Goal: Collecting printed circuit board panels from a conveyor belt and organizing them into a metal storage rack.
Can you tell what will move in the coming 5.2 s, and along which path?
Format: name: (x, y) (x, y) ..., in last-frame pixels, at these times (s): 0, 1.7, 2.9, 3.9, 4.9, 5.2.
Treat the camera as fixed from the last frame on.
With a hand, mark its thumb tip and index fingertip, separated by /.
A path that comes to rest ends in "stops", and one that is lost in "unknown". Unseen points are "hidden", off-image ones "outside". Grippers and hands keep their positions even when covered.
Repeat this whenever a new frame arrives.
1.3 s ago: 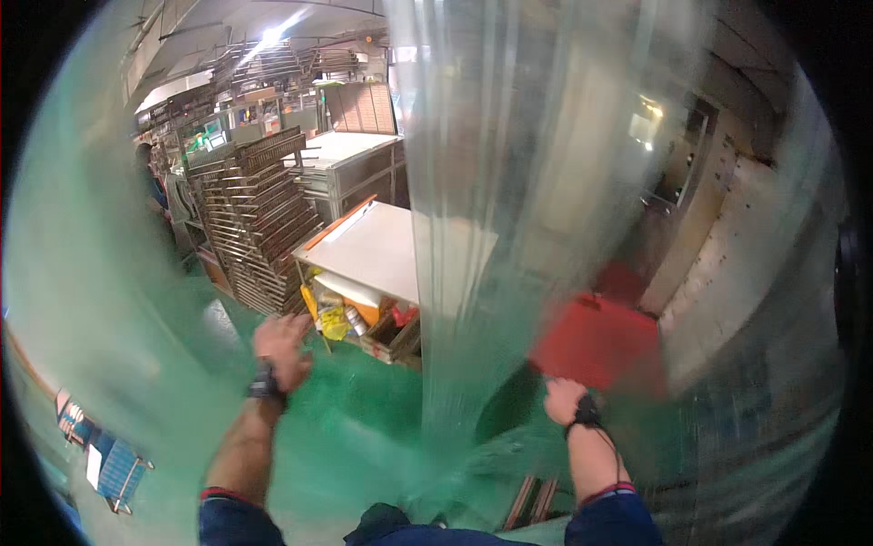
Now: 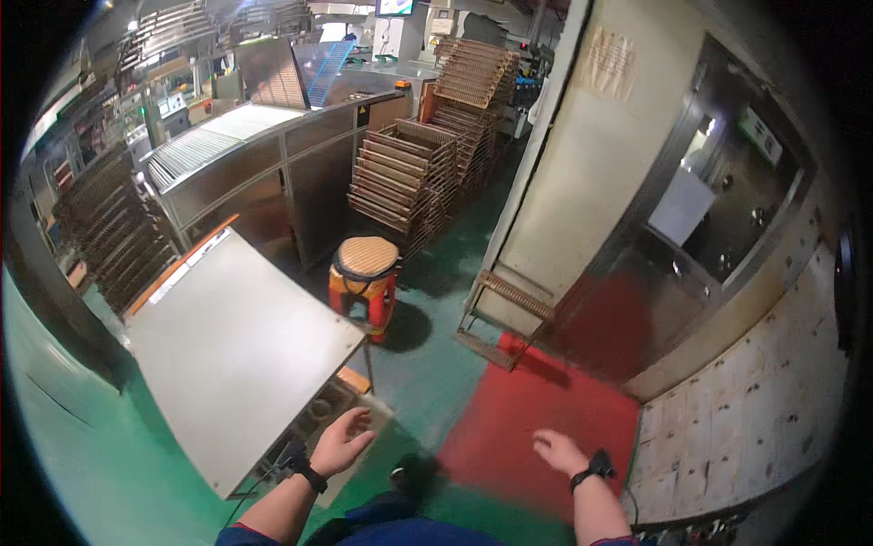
slotted metal rack: (416, 141) (416, 141) (411, 118) (390, 94) (423, 116) (471, 84)
slotted metal rack: (409, 147) (409, 147) (410, 118) (390, 88) (321, 159) (347, 137)
left hand: (375, 436)/(371, 411) (393, 159)/(387, 164) (397, 141)/(397, 147) (359, 121)/(370, 124) (320, 173)/(322, 177) (331, 156)/(333, 161)
right hand: (538, 445)/(539, 435) (429, 126)/(432, 121) (428, 103)/(430, 105) (421, 71)/(417, 73) (453, 94)/(454, 87) (501, 65)/(502, 58)

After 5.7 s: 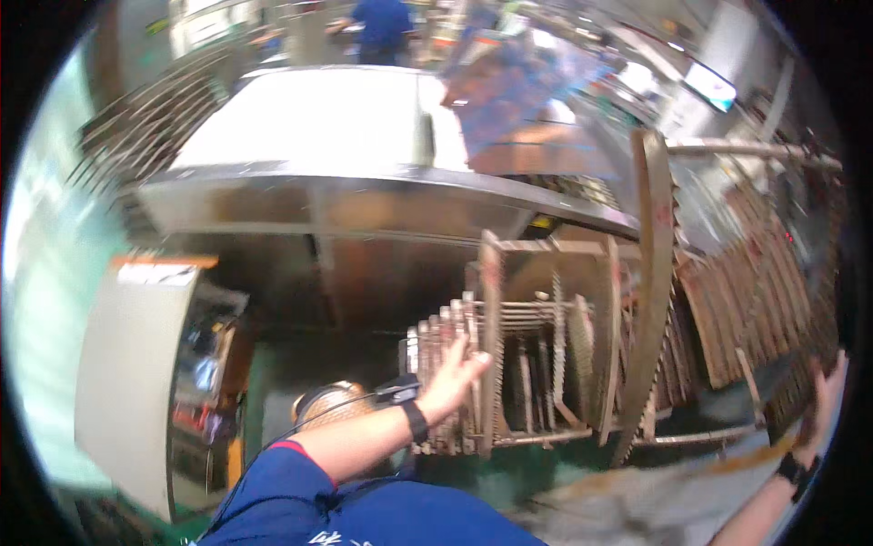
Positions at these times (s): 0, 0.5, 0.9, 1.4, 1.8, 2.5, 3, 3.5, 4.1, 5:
slotted metal rack: (655, 330) (407, 226) (144, 324) (121, 388) (120, 378) (109, 314) stops
slotted metal rack: (546, 341) (570, 331) stops
left hand: (484, 357)/(474, 337) (377, 423)/(325, 348) (141, 438)/(115, 419) (102, 480)/(89, 466) (102, 469)/(92, 460) (122, 360)/(111, 343) (157, 294)/(145, 287) (164, 295)/(145, 287) (164, 295)/(144, 285) (172, 299)/(165, 284)

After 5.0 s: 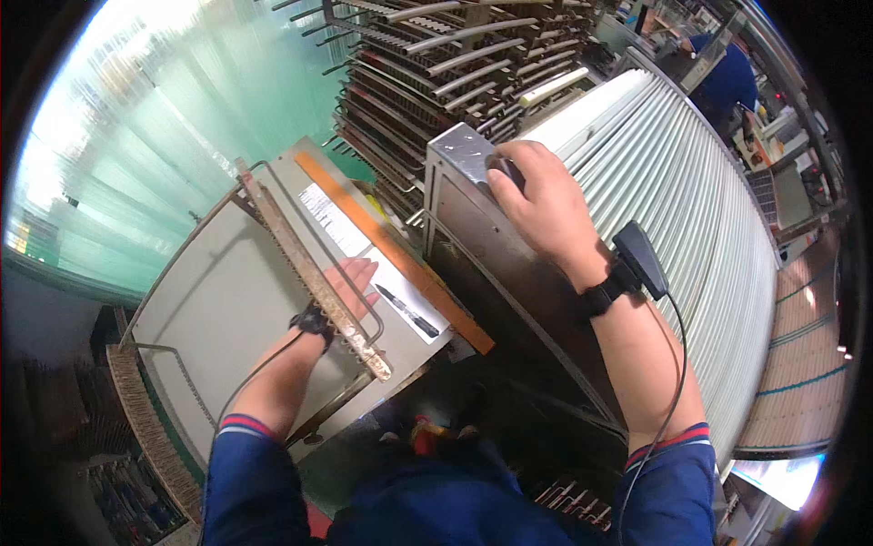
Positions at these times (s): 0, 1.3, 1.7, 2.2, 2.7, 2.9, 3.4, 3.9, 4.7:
stack of copper and blue circuit panels: hidden hidden (815, 387) (815, 387) hidden (813, 392) (665, 352) (676, 365) (677, 360)
copper and blue circuit panel: hidden hidden (795, 474) (795, 474) (795, 474) (795, 474) (795, 474) (780, 457) (742, 392)
left hand: (370, 298)/(369, 266) (328, 345)/(327, 333) (215, 264)/(217, 263) (653, 355)/(665, 346) (661, 330)/(662, 326) (662, 300)/(666, 297) (626, 279)/(629, 260) (653, 293)/(651, 283) (656, 244)/(656, 272)
right hand: (496, 175)/(502, 158) (488, 177)/(492, 163) (610, 259)/(649, 211) (760, 469)/(779, 481) (791, 465)/(799, 460) (767, 470)/(779, 464) (749, 483)/(769, 485) (766, 488)/(767, 484) (724, 456)/(736, 447)

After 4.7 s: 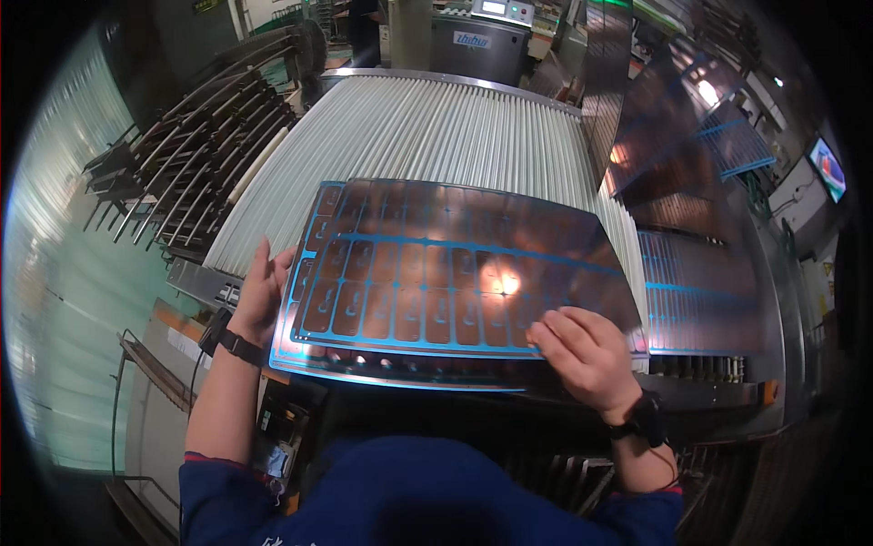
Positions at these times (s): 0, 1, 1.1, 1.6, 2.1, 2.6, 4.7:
stack of copper and blue circuit panels: (436, 289) (443, 258) (423, 260) (353, 273) (187, 327) (125, 388) (108, 349)
copper and blue circuit panel: (461, 270) (447, 250) (426, 252) (348, 271) (176, 331) (118, 392) (94, 351)
left hand: (269, 239)/(313, 248) (271, 297)/(272, 267) (253, 315)/(254, 282) (215, 387)/(206, 348) (146, 438)/(148, 446) (119, 472)/(119, 467) (95, 500)/(94, 485)
right hand: (550, 344)/(543, 327) (596, 280)/(598, 283) (600, 279)/(599, 293) (592, 275)/(588, 285) (453, 273)/(456, 277) (231, 326)/(245, 336) (155, 214)/(130, 193)

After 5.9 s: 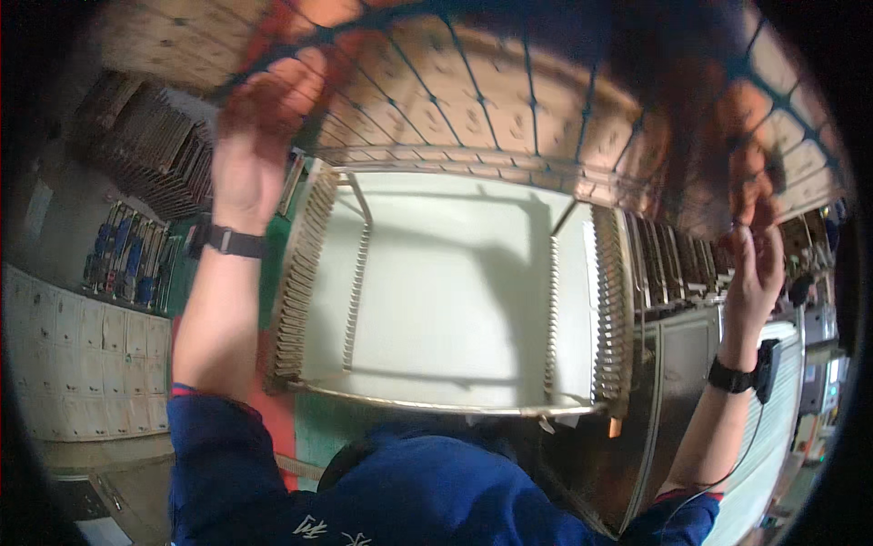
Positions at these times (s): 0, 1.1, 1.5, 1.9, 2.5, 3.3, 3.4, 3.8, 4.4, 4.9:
stack of copper and blue circuit panels: (491, 89) (501, 110) (494, 99) (486, 106) (462, 93) (493, 123) (483, 122) (448, 123) (481, 172) (478, 180)
copper and blue circuit panel: (491, 75) (501, 105) (494, 94) (487, 102) (461, 90) (493, 123) (483, 122) (448, 123) (480, 179) (477, 187)
left hand: (244, 100)/(280, 77) (295, 135)/(309, 126) (296, 133)/(311, 127) (291, 141)/(302, 136) (307, 124)/(315, 115) (284, 128)/(288, 123) (296, 125)/(297, 121) (300, 127)/(297, 117) (288, 132)/(288, 114) (333, 195)/(322, 158)
right hand: (743, 232)/(747, 209) (616, 188)/(615, 184) (619, 184)/(618, 180) (617, 180)/(615, 178) (656, 194)/(664, 182) (619, 196)/(624, 192) (622, 196)/(627, 193) (643, 200)/(644, 194) (630, 196)/(628, 191) (628, 246)/(623, 255)

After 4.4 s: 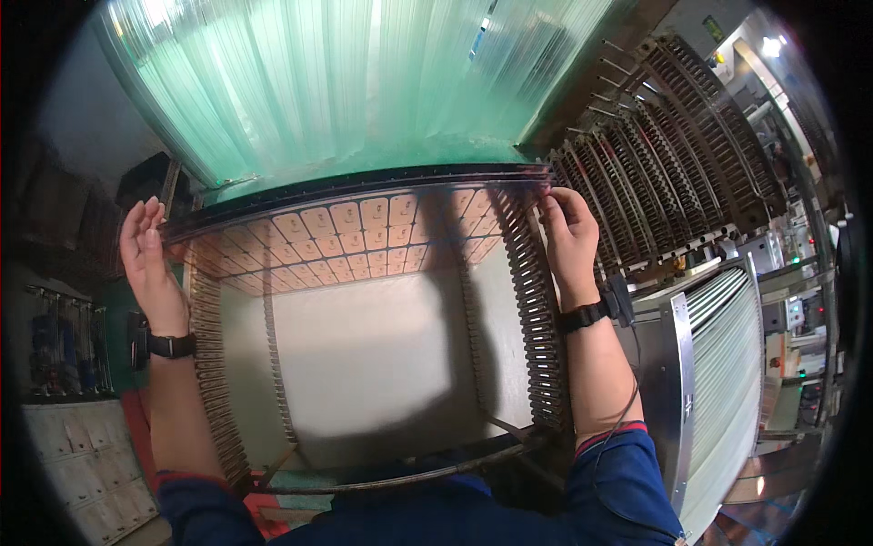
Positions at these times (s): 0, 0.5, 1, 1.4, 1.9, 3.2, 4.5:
slotted metal rack: (375, 348) (376, 326) (370, 330) (345, 344) (333, 360) (352, 294) (551, 380)
stack of copper and blue circuit panels: (362, 225) (363, 227) (376, 285) (303, 316) (268, 354) (339, 210) hidden
copper and blue circuit panel: (362, 235) (363, 235) (383, 347) (327, 366) (294, 400) (340, 220) hidden
left hand: (145, 231)/(143, 205) (214, 280)/(193, 239) (137, 354)/(104, 318) (140, 367)/(141, 332) (129, 382)/(117, 337) (168, 341)/(141, 319) (506, 409)/(514, 372)
right hand: (548, 200)/(545, 194) (552, 255)/(547, 264) (660, 233)/(627, 229) (570, 199)/(532, 161) (538, 207)/(531, 176) (618, 270)/(605, 283) outside

